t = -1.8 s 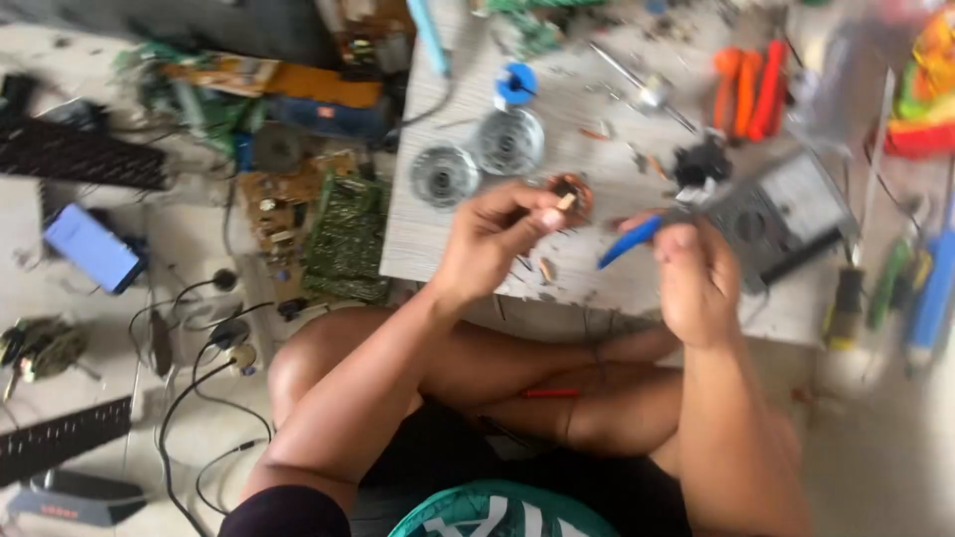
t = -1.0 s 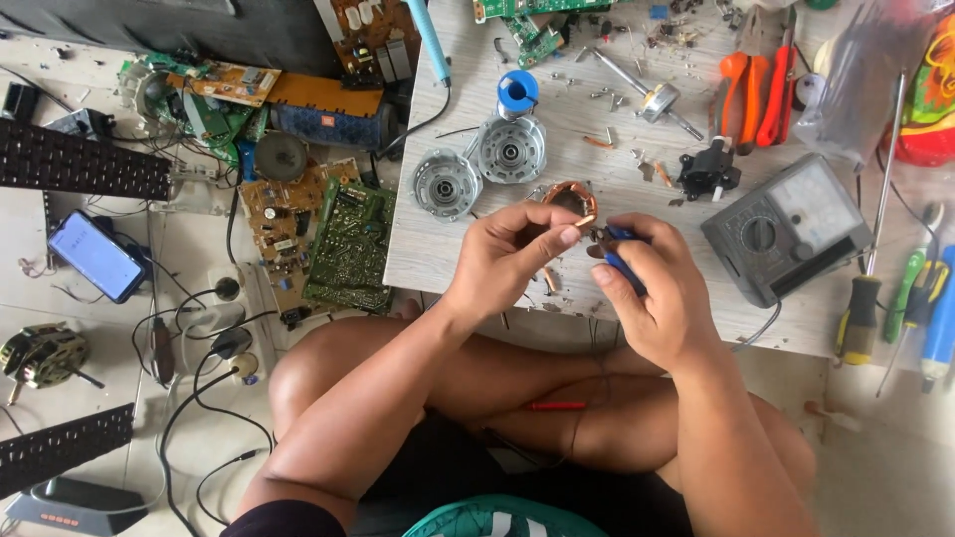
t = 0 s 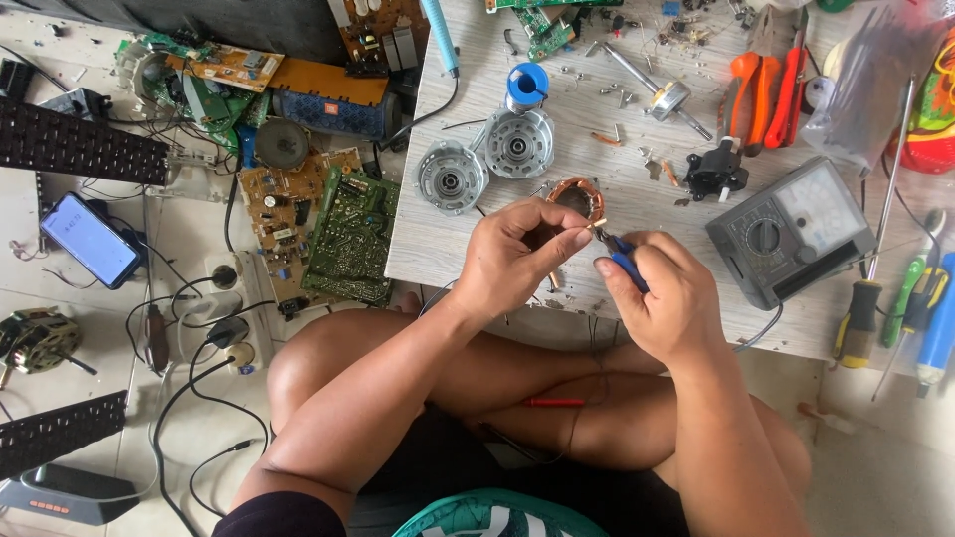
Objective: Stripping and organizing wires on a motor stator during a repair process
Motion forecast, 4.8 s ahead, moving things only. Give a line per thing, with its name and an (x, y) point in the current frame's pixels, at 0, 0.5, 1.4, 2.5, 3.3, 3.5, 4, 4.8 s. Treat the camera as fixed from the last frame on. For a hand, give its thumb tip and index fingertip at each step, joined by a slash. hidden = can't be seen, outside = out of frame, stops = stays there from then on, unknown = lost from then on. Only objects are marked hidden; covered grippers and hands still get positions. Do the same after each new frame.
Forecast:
blue-handled wire cutters: (619, 255) (616, 256) (646, 248) (722, 237) (667, 266) (670, 270) (699, 211) (628, 221)
small tan insulation sleeve: (597, 224) (600, 224) (608, 232) (613, 249) (625, 263) (626, 266) (562, 206) (605, 259)
left hand: (585, 241)/(581, 235) (578, 240)/(573, 238) (596, 235)/(598, 242) (607, 256)/(603, 268) (614, 265)/(616, 263) (613, 266)/(612, 266) (563, 210)/(564, 205) (584, 252)/(591, 246)
right hand: (596, 261)/(630, 280) (595, 263)/(626, 282) (631, 248)/(632, 282) (704, 245)/(699, 249) (620, 270)/(632, 259) (622, 270)/(633, 258) (697, 233)/(680, 227) (601, 262)/(623, 250)

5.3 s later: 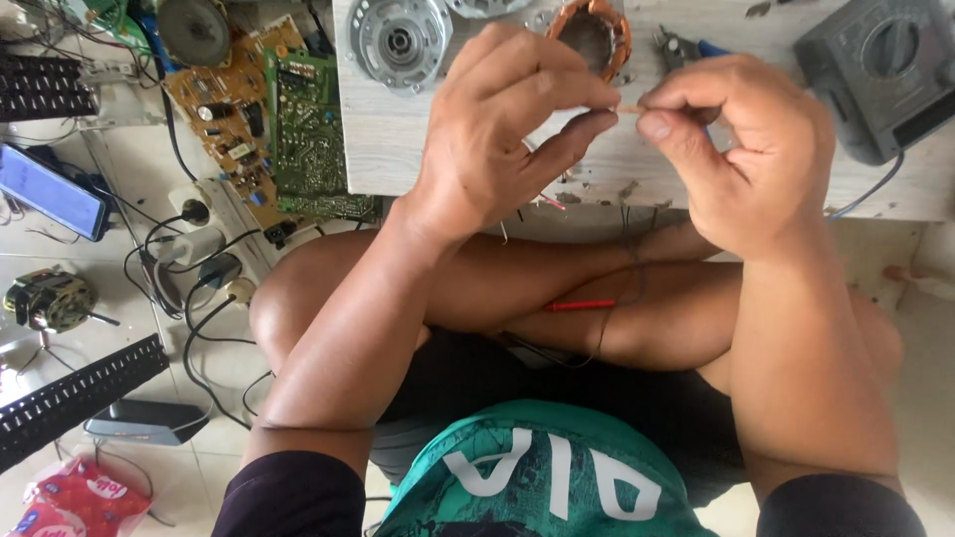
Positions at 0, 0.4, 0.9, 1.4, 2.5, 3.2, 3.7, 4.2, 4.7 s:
copper-wound motor stator: (589, 39) (589, 39) (589, 39) (568, 46) (559, 51) (548, 59) stops
small tan insulation sleeve: (630, 109) (628, 134) (639, 78) (608, 87) (599, 85) (581, 98) (576, 96) (583, 91) (573, 96)
left hand: (614, 118)/(612, 94) (616, 144)/(615, 123) (571, 92)/(562, 64) (554, 103)/(554, 85) (537, 107)/(548, 93) (539, 106)/(546, 106) (540, 103)/(537, 103) (533, 96)/(537, 100) (543, 100)/(538, 94)
right hand: (644, 118)/(657, 110) (639, 135)/(636, 122) (653, 95)/(664, 74) (633, 97)/(632, 81) (626, 81)/(622, 82) (600, 99)/(606, 87) (599, 97)/(603, 90) (596, 72)/(615, 105) (597, 98)/(597, 89)

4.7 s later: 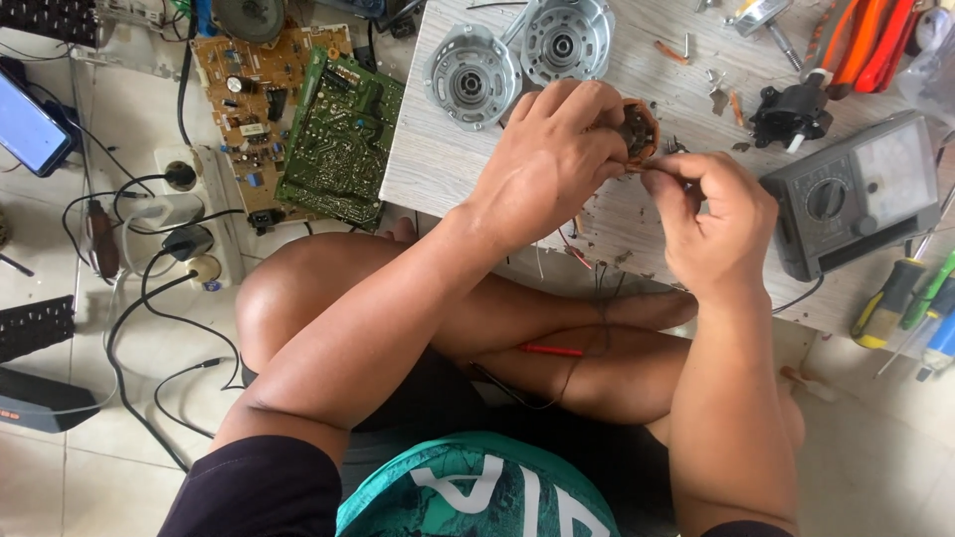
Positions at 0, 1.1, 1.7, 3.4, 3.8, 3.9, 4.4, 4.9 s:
copper-wound motor stator: (631, 131) (633, 130) (635, 131) hidden (622, 163) (622, 162) (616, 161) (625, 138)
left hand: (617, 166)/(613, 160) (608, 159)/(613, 161) (606, 162)/(614, 161) (594, 175)/(614, 165) (599, 190)/(597, 194) (599, 188)/(597, 195) (594, 185)/(612, 179) (596, 180)/(605, 169)

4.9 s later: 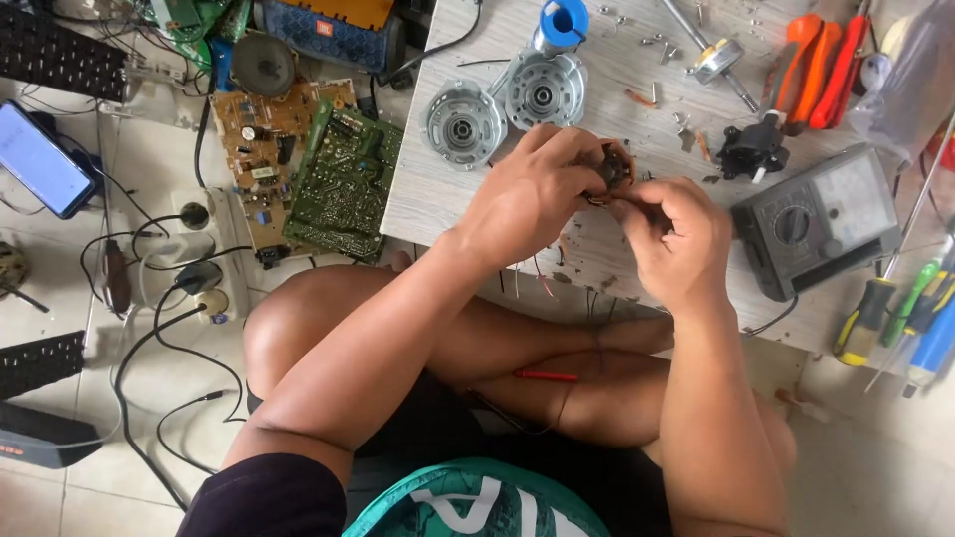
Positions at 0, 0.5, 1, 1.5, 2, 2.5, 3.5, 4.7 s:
copper-wound motor stator: (609, 169) (611, 171) (614, 170) (624, 172) (638, 170) stops
small tan insulation sleeve: (703, 145) (703, 145) (715, 136) (684, 170) (644, 213) (651, 222) (611, 170) (637, 185)
left hand: (585, 206)/(592, 196) (591, 206)/(598, 193) (592, 209)/(601, 193) (624, 214)/(635, 181) (647, 208)/(646, 199) (641, 213)/(642, 212) (609, 191)/(618, 182) (620, 171)/(622, 170)
right hand: (614, 199)/(621, 199) (651, 190)/(658, 176) (697, 173)/(716, 148) (678, 199)/(674, 202) (641, 225)/(651, 218) (644, 226)/(656, 214) (704, 198)/(703, 195) (735, 199)/(720, 207)

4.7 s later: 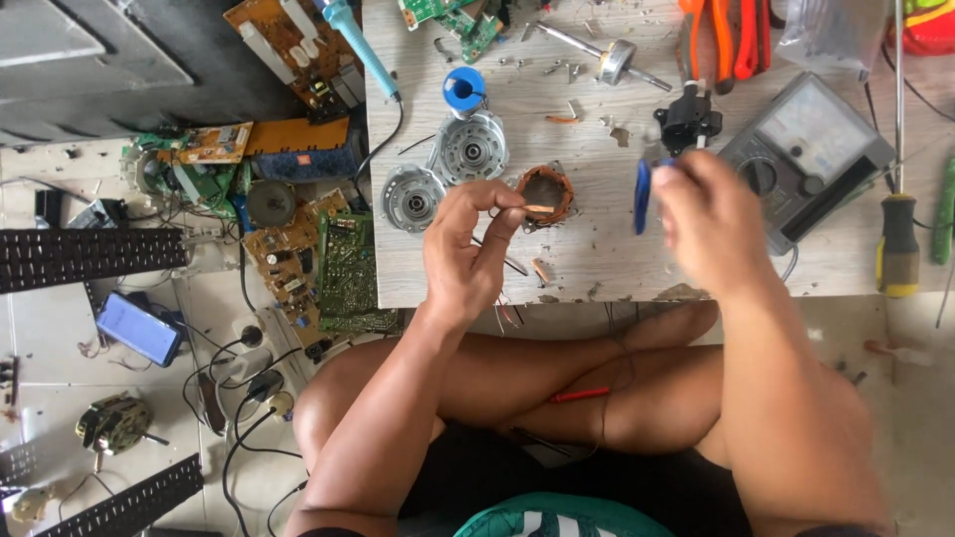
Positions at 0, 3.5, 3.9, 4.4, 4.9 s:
blue-handled wire cutters: (645, 191) hidden hidden (612, 220) (599, 220)

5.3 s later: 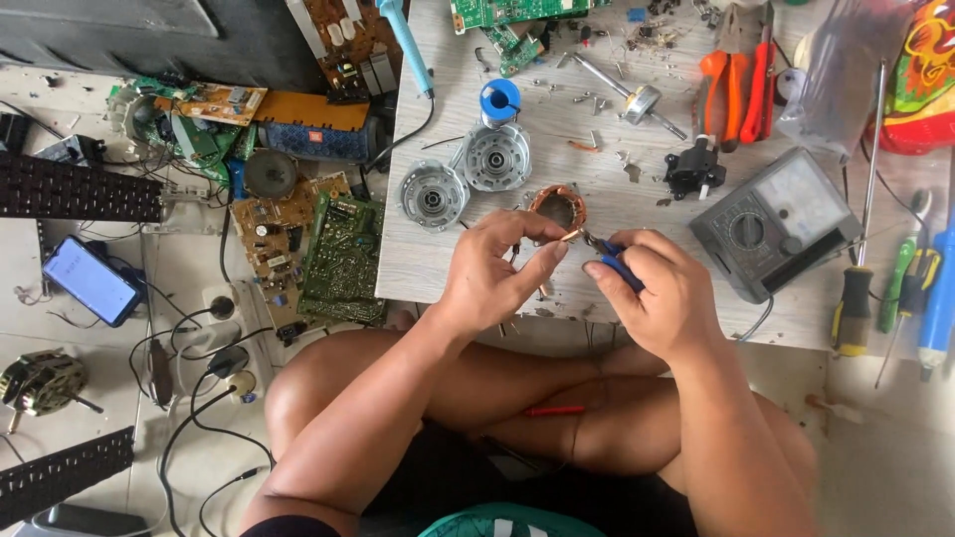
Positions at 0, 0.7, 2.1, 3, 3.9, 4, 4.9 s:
blue-handled wire cutters: (612, 258) (598, 267) hidden (623, 236) stops
small tan insulation sleeve: (571, 236) (570, 238) (580, 285) hidden (576, 267) (577, 265) (579, 251)
left hand: (559, 248)/(556, 244) (557, 245)/(554, 244) (561, 286)/(563, 279) (570, 296)/(568, 273) (575, 266)/(572, 255) (571, 261)/(561, 235) (541, 255)/(542, 232)

